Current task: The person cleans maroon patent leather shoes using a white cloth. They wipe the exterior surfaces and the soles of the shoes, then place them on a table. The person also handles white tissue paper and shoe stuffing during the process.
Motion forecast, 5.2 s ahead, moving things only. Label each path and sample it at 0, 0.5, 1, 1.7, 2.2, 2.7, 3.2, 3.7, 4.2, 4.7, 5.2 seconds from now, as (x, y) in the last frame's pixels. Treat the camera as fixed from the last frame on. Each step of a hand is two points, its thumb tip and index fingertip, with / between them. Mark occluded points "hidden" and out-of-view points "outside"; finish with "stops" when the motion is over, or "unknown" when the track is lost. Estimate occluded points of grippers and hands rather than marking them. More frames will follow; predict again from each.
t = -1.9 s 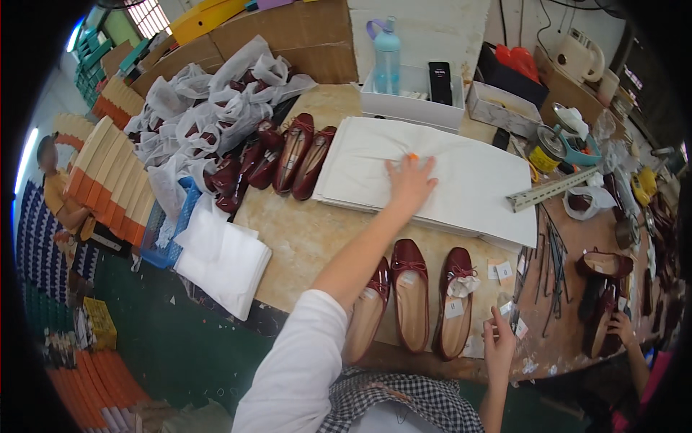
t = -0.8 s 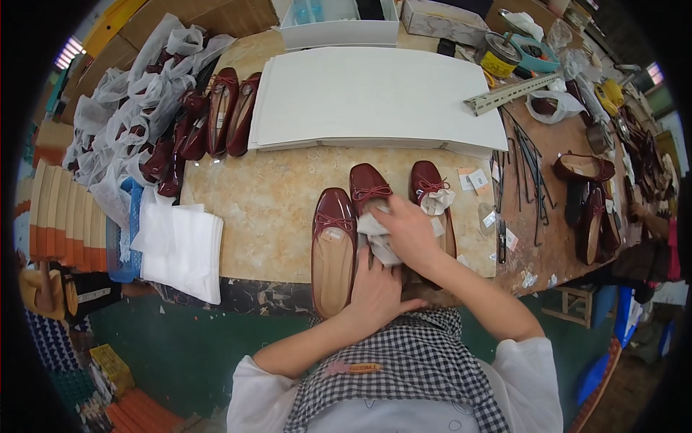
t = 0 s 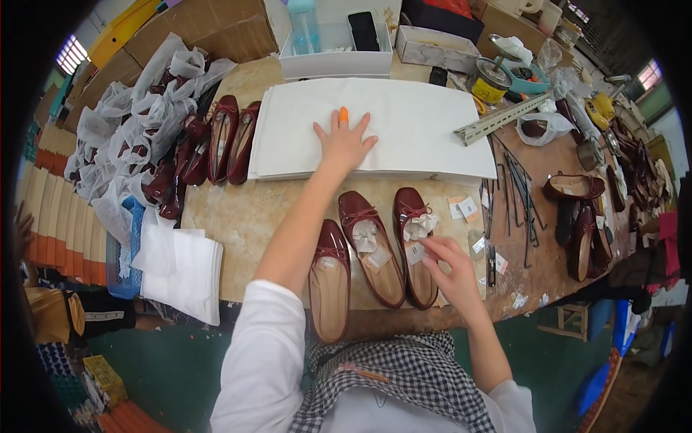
maroon patent shoe: (330, 279) (330, 279) (330, 264) (328, 268) (351, 271) (353, 227) (345, 223) (321, 242) (263, 242) stops
maroon patent shoe: (371, 249) (371, 249) (371, 249) (371, 249) (371, 249) (371, 249) (371, 249) (371, 249) (361, 255) (357, 231) (350, 231)
white tissue paper sheet: (364, 235) (364, 235) (364, 235) (364, 235) (364, 235) (364, 235) (364, 235) (364, 235) (347, 239) (352, 212) (349, 217)
white tissue paper sheet: (370, 128) (419, 304) (381, 248) (325, 263) (334, 231) (345, 191) (350, 196) hidden hidden hidden hidden
thin black shoe support stick: hidden hidden hidden hidden hidden (526, 203) (370, 221) (323, 240) (260, 247) stops
thin black shoe support stick: hidden hidden hidden hidden hidden hidden hidden hidden (526, 217) (477, 227) (381, 225)
left hand: (374, 131)/(364, 111) (397, 311)/(397, 302) (360, 299)/(344, 271) (370, 333)/(344, 299) (322, 285)/(329, 270) (318, 242)/(365, 232) (322, 248)/(343, 227) (296, 258)/(321, 251) (332, 256)/(336, 238) (317, 242)/(367, 239) (324, 257)/(345, 233)
right hand: (426, 260)/(426, 234) (414, 285)/(399, 262) (379, 249)/(375, 231) (334, 261)/(329, 235) (375, 256)/(383, 203) (516, 230)/(523, 227) (392, 254)/(385, 235) (407, 256)/(406, 237) (544, 237)/(536, 226) (473, 250)/(474, 232) (394, 254)/(389, 234)

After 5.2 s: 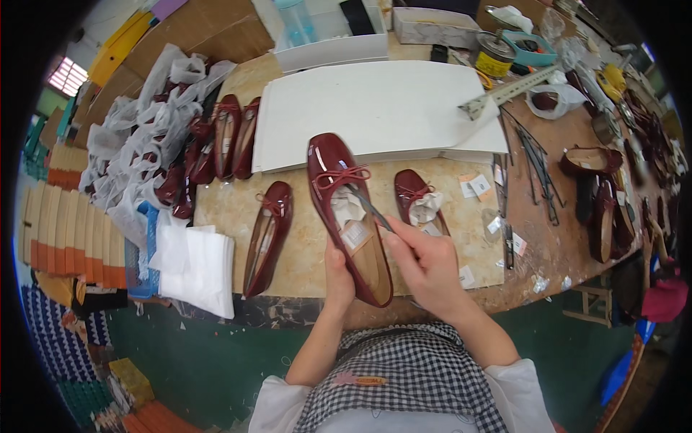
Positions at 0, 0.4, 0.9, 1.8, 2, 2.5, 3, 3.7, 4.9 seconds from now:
maroon patent shoe: (267, 238) (267, 238) (267, 238) (267, 238) (267, 238) (265, 190) hidden hidden hidden
maroon patent shoe: (348, 219) (325, 240) (302, 239) (302, 239) (302, 239) (296, 199) hidden hidden hidden
maroon patent shoe: (422, 211) (422, 211) (419, 232) (349, 227) (356, 238) (320, 229) hidden hidden hidden
maroon patent shoe: hidden hidden hidden hidden hidden hidden (607, 220) (443, 205) (342, 229)
white tissue paper sheet: (346, 205) (323, 219) (305, 222) (305, 222) (305, 222) hidden hidden hidden hidden
thin black shoe support stick: (371, 209) (329, 244) (296, 248) (296, 248) (296, 248) hidden hidden hidden hidden
thin black shoe support stick: hidden hidden (553, 184) (367, 214) (376, 234) hidden hidden hidden hidden
left hand: (322, 248)/(346, 222) (300, 251)/(310, 240) (392, 239)/(413, 233) (357, 258)/(366, 230) (372, 268)/(363, 243) (286, 236)/(285, 218) (193, 108)/(189, 96) (437, 212)/(441, 209) (305, 187)/(288, 153)
right hand: (390, 239)/(385, 218) (478, 205)/(474, 198) (553, 195)/(557, 196) (385, 250)/(381, 229) (391, 266)/(385, 249) (488, 224)/(486, 210) (591, 231)/(598, 223) (599, 232)/(603, 222) (547, 258)/(551, 236)

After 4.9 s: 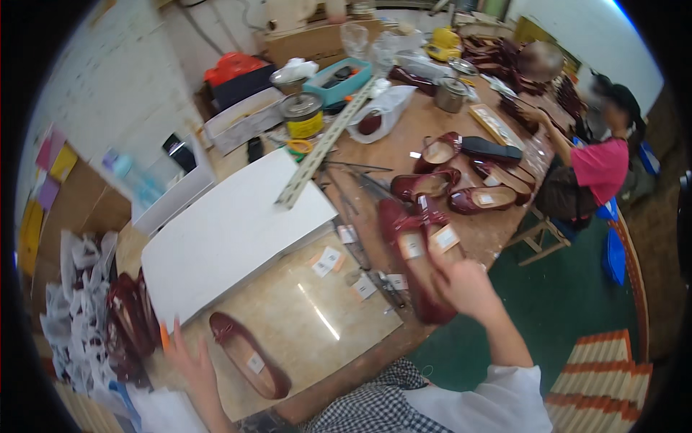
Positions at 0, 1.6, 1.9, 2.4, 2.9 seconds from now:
maroon patent shoe: (413, 260) (283, 337) stops
maroon patent shoe: (443, 238) (282, 325) (280, 321) (256, 343) (256, 343)
white tissue paper sheet: (232, 238) (301, 310) (298, 300) (289, 305) (289, 305)
white tissue paper sheet: hidden (227, 244) (227, 244) (242, 255) (293, 375)
left hand: (201, 336)/(175, 317) (365, 356)/(342, 343) (351, 351)/(333, 347) (280, 303)/(271, 296) (269, 346)/(261, 330)
right hand: (433, 277)/(427, 255) (311, 310)/(293, 293) (304, 297)/(295, 269) (337, 308)/(337, 278) (306, 374)/(279, 343)

